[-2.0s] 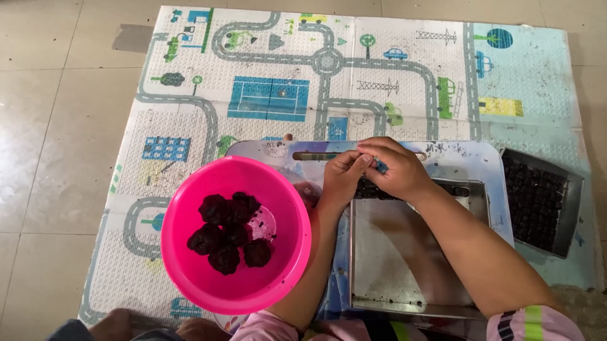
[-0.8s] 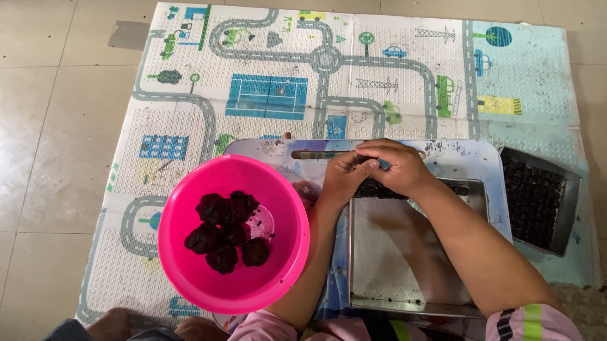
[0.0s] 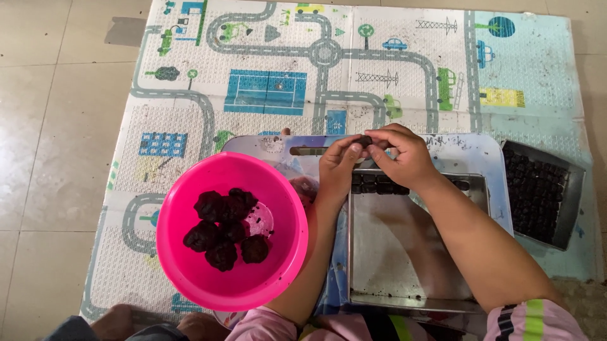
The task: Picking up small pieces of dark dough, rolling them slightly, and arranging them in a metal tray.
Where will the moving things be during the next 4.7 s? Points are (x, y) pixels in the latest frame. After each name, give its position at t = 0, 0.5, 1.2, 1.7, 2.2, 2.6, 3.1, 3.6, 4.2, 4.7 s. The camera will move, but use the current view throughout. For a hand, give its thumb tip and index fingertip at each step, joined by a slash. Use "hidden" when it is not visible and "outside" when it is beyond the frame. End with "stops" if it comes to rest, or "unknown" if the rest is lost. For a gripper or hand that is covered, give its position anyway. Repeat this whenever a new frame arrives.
left hand: (356, 145)/(359, 135) (353, 146)/(353, 132) (358, 150)/(355, 131) (351, 145)/(359, 139) (356, 144)/(358, 137) (345, 144)/(350, 133) (363, 148)/(353, 129) (367, 150)/(351, 126) stops
right hand: (370, 145)/(366, 132) (372, 147)/(370, 136) (370, 145)/(367, 135) (366, 150)/(367, 142) (364, 155)/(367, 134) (362, 154)/(366, 137) (359, 152)/(358, 133) (363, 154)/(359, 142) (360, 155)/(355, 141) (359, 156)/(363, 143)

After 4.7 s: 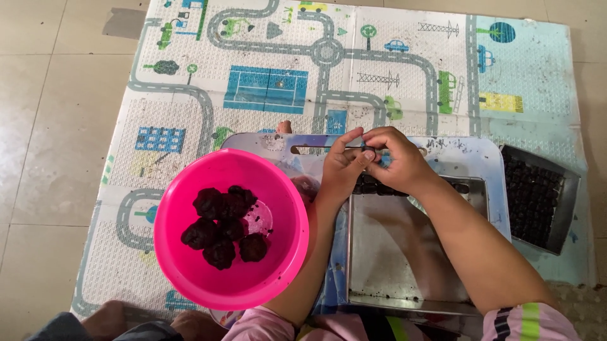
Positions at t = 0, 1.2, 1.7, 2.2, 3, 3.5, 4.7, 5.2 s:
left hand: (373, 152)/(361, 129) (361, 147)/(359, 136) (360, 150)/(359, 136) (361, 151)/(360, 138) (362, 150)/(363, 136) (362, 152)/(357, 134) stops
right hand: (360, 157)/(365, 143) (363, 155)/(363, 133) (374, 145)/(372, 135) stops

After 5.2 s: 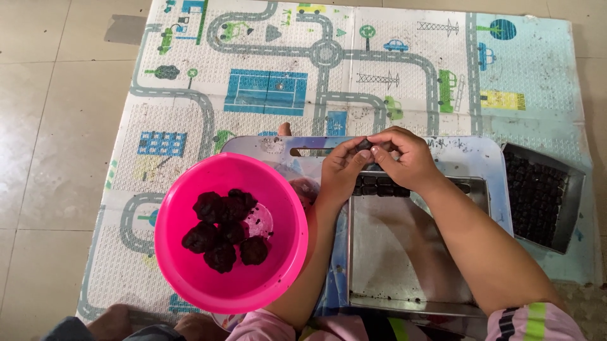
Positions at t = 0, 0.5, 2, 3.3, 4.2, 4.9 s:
left hand: (366, 153)/(364, 138) (366, 154)/(361, 135) (356, 147)/(355, 139) (362, 148)/(360, 133) (360, 147)/(367, 148) (367, 154)/(369, 158)
right hand: (376, 146)/(371, 140) (376, 145)/(373, 139) (360, 159)/(360, 141) (360, 157)/(362, 139) (359, 160)/(357, 142) (364, 155)/(364, 137)

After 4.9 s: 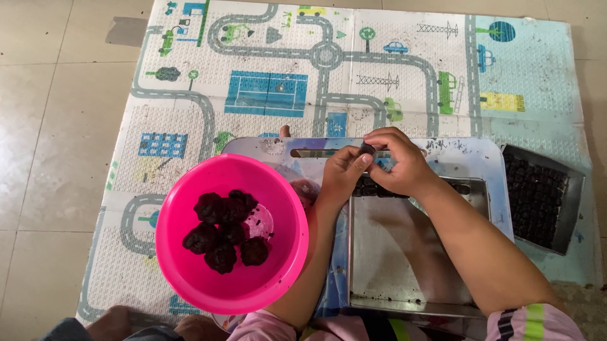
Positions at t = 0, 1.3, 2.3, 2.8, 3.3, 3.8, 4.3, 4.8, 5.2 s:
left hand: (367, 155)/(369, 159) (364, 153)/(367, 161) (368, 153)/(372, 162) (364, 152)/(370, 159) (363, 152)/(369, 158) (366, 155)/(367, 165) (354, 151)/(361, 164) (367, 157)/(362, 141) (360, 152)/(356, 140)

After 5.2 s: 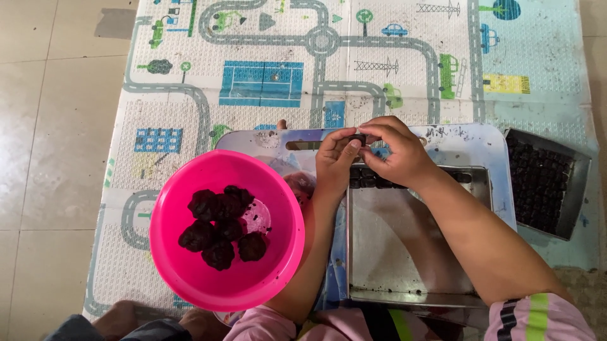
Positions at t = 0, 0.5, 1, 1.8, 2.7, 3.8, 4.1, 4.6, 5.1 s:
small dark dough piece: (358, 139) (368, 135) (415, 191) (418, 180) (417, 181) (418, 191) stops
left hand: (357, 141)/(353, 129) (357, 143)/(347, 120) (351, 145)/(355, 125) (352, 147)/(357, 127) (352, 148)/(356, 128) (367, 141)/(370, 121) stops
right hand: (359, 147)/(359, 127) (368, 138)/(365, 124) (418, 206)/(416, 186) (417, 193)/(422, 176) (419, 193)/(420, 180) (248, 245)/(246, 239) (246, 237)/(255, 242) (247, 239)/(256, 242) (251, 232)/(260, 239)

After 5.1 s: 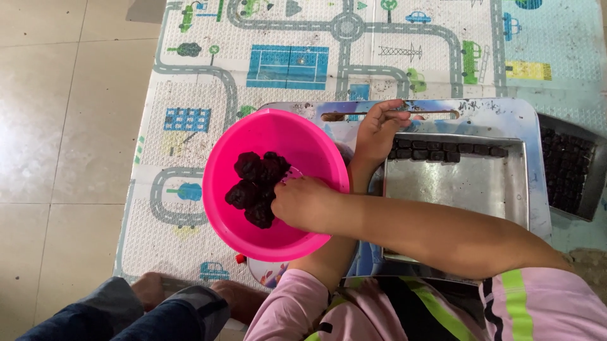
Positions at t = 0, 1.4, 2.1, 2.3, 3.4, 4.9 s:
small dark dough piece: hidden hidden (285, 219) (329, 185) (406, 120) (404, 123)
left hand: (397, 119)/(399, 101) (394, 119)/(396, 103) (394, 120)/(395, 103) (394, 120)/(398, 104) (394, 115)/(397, 110) (399, 117)/(404, 123)
right hand: (289, 200)/(296, 209) (285, 200)/(298, 211) (287, 234)/(276, 220) (324, 201)/(320, 186) (399, 123)/(405, 107) (400, 124)/(398, 112)

